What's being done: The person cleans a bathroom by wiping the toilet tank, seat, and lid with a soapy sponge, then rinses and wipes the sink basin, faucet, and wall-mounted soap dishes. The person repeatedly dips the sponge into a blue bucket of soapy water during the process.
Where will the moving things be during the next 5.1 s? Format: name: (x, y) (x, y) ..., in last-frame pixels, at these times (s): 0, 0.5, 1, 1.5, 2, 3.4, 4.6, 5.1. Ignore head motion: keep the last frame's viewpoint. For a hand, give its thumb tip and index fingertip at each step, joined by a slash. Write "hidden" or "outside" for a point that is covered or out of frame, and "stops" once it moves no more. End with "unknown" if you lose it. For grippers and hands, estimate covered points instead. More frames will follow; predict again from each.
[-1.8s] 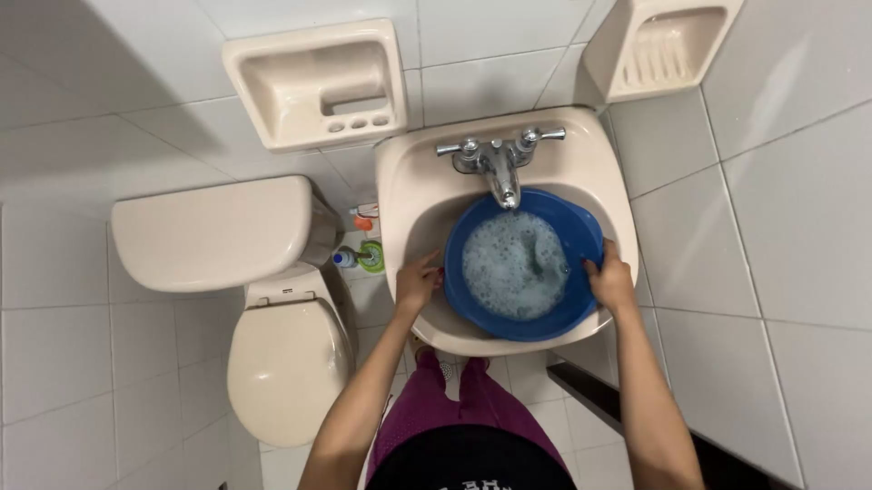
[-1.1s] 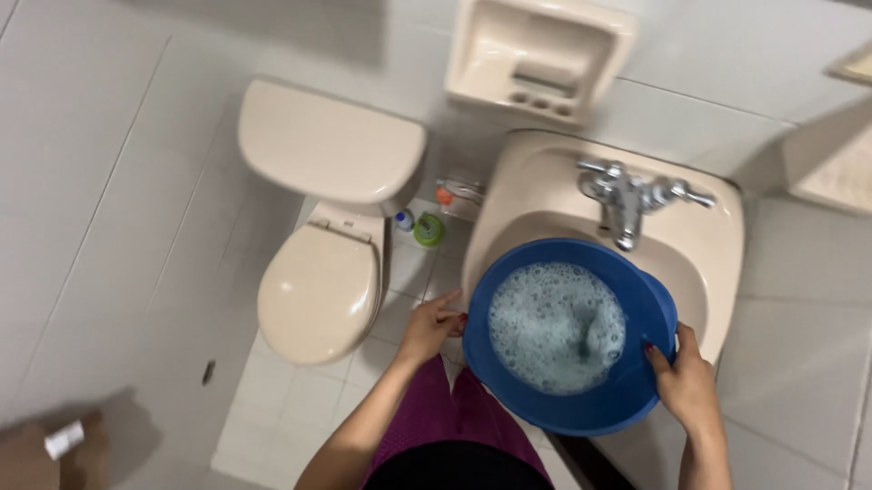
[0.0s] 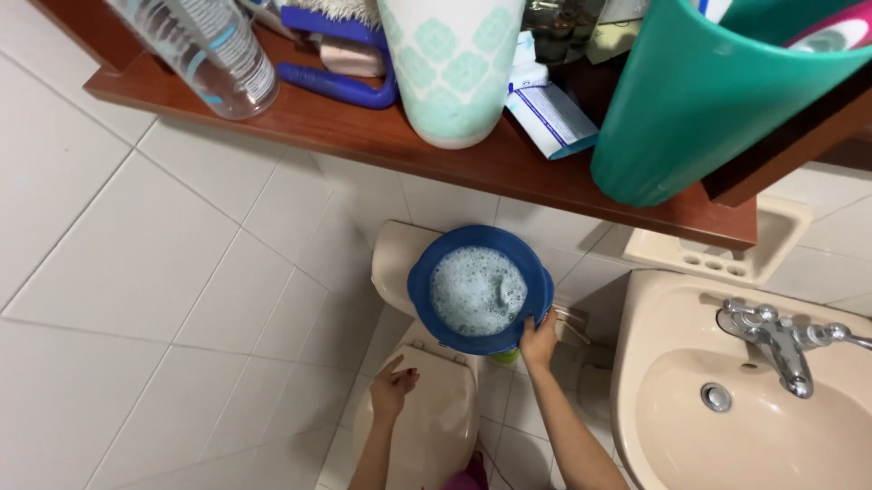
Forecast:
blue plastic basin: (480, 290) (504, 289) stops
chrome faucet lever handle: (847, 336) (847, 336) (842, 296) outside outside outside outside hidden
left hand: (408, 369)/(402, 355) (449, 362)/(444, 345) (760, 442)/(786, 421) (815, 382)/(784, 359) (801, 378)/(789, 364) (808, 385)/(806, 391) (710, 461)/(703, 431) unknown
right hand: (532, 315)/(547, 302) (587, 351)/(597, 324) (844, 312)/outside outside (841, 375)/(847, 358) outside (640, 364)/(629, 329) (533, 255)/(526, 231)

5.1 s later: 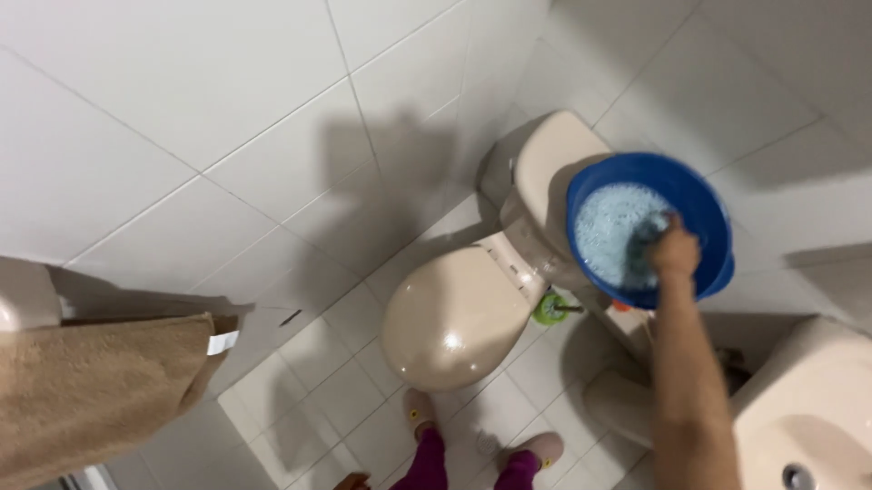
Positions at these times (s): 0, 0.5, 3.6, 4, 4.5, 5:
green scouring sponge: (650, 237) (670, 225) (551, 230) (561, 250) (556, 261) (619, 295)
right hand: (654, 239)/(664, 214) (690, 221)/(693, 194) (534, 259)/(527, 241) (540, 269)/(540, 254) (531, 272)/(547, 261) (603, 300)/(633, 301)

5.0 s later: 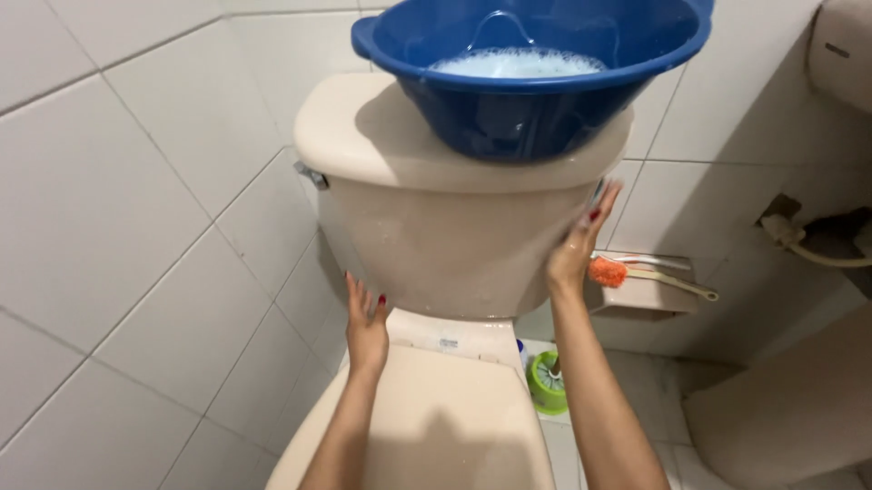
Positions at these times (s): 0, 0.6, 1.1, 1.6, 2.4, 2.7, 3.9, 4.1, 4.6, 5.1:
green scouring sponge: (598, 193) (579, 233) (567, 257) (561, 242) (363, 217) (363, 206) (365, 150) (354, 152) (348, 163) (379, 170)
left hand: (380, 299)/(343, 274) (385, 304)/(352, 280) (433, 366)/(407, 323) (432, 458)/(390, 345) (446, 434)/(402, 342) (445, 439)/(405, 341) (455, 436)/(411, 342) (457, 437)/(412, 343) (457, 436)/(414, 339) (465, 432)/(422, 340)
right hand: (591, 215)/(619, 187) (541, 214)/(599, 174) (566, 261)/(582, 253) (569, 243)/(572, 232) (387, 263)/(364, 244) (364, 223)/(342, 166) (403, 217)/(357, 167) (392, 216)/(339, 176) (377, 176)/(350, 181) (332, 129)/(326, 131)

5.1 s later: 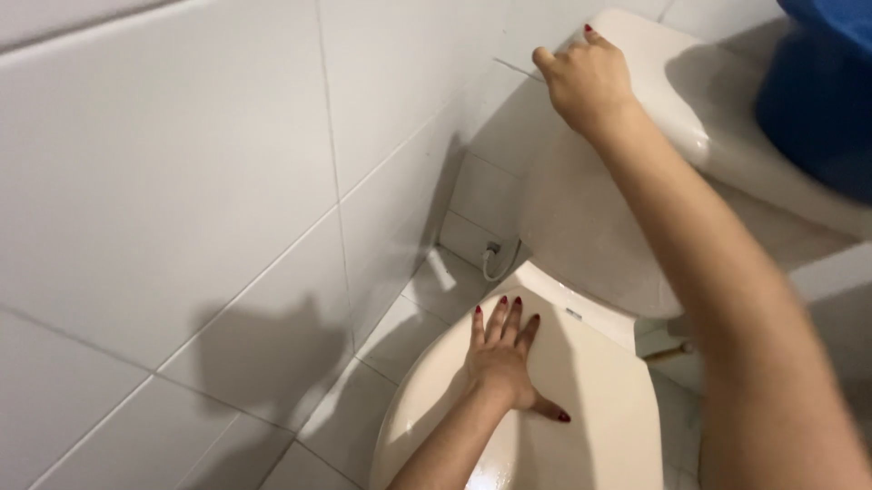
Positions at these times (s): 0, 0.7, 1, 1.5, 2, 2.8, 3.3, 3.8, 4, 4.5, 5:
green scouring sponge: (583, 134) (557, 144) (537, 194) (853, 263) (731, 290) (580, 357) (417, 391) (412, 363) (377, 480) (462, 307) (517, 316)
left hand: (565, 425)/(534, 316) (575, 409)/(551, 302) (573, 405)/(543, 303) (537, 429)/(529, 317) (476, 416)/(491, 314) (536, 421)/(515, 319) (387, 335)/(392, 317) (353, 405)/(372, 412) (327, 447)/(360, 452) outside outside
right hand: (566, 67)/(553, 65) (513, 198)/(528, 150) (539, 245)/(521, 210) (808, 274)/outside (726, 301)/(734, 296) (579, 388)/(573, 346) (404, 454)/(413, 394) (385, 431)/(398, 388) outside (431, 361)/(451, 320) (488, 366)/(514, 315)

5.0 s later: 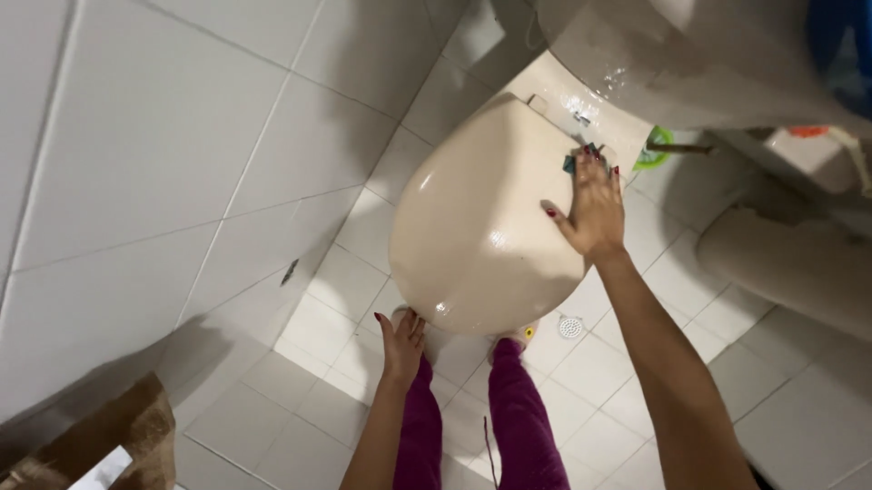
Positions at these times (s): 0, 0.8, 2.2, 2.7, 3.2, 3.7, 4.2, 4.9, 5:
green scouring sponge: (578, 162) (579, 303) (836, 408) outside outside outside outside outside outside
beige toilet lid: (496, 218) (498, 230) (672, 177) (676, 150) stops
left hand: (370, 309)/(408, 306) (400, 305)/(415, 310) (702, 119)/(677, 150) outside outside (866, 387)/outside (837, 283)/(845, 225) (618, 369)/(617, 351) (630, 369)/(630, 351)
right hand: (535, 210)/(576, 159) (572, 315)/(600, 299) (851, 420)/(857, 390) outside outside outside outside outside outside

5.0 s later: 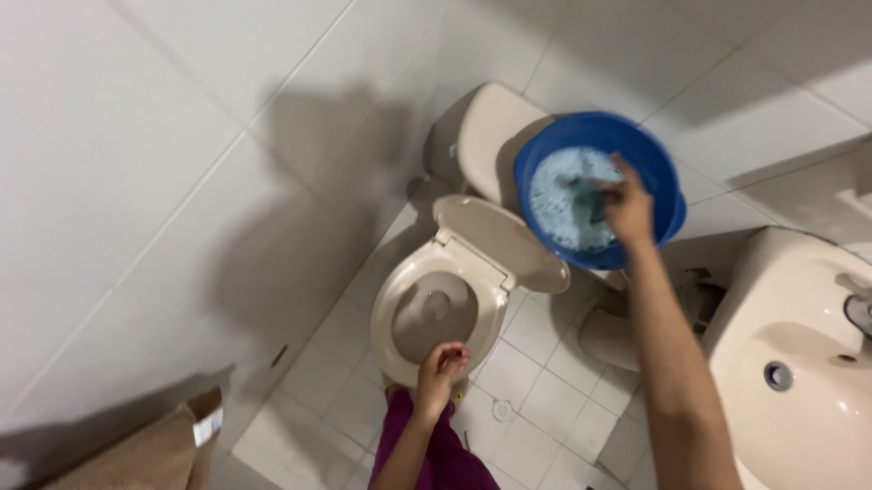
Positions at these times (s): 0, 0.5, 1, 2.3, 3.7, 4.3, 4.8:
green scouring sponge: (594, 200) (493, 272) (436, 245) (459, 215) (430, 248) (421, 248) (421, 248)
left hand: (460, 354)/(463, 347) (479, 296)/(474, 276) (451, 252)/(436, 235) (468, 230)/(452, 210) (445, 244)/(430, 238) (455, 250)/(425, 240) (446, 255)/(425, 242)
right hand: (611, 197)/(610, 160) (512, 283)/(523, 246) (560, 296)/(566, 284) (569, 283)/(581, 271) (580, 283)/(577, 277) (560, 284)/(561, 276) (556, 291)/(556, 287)

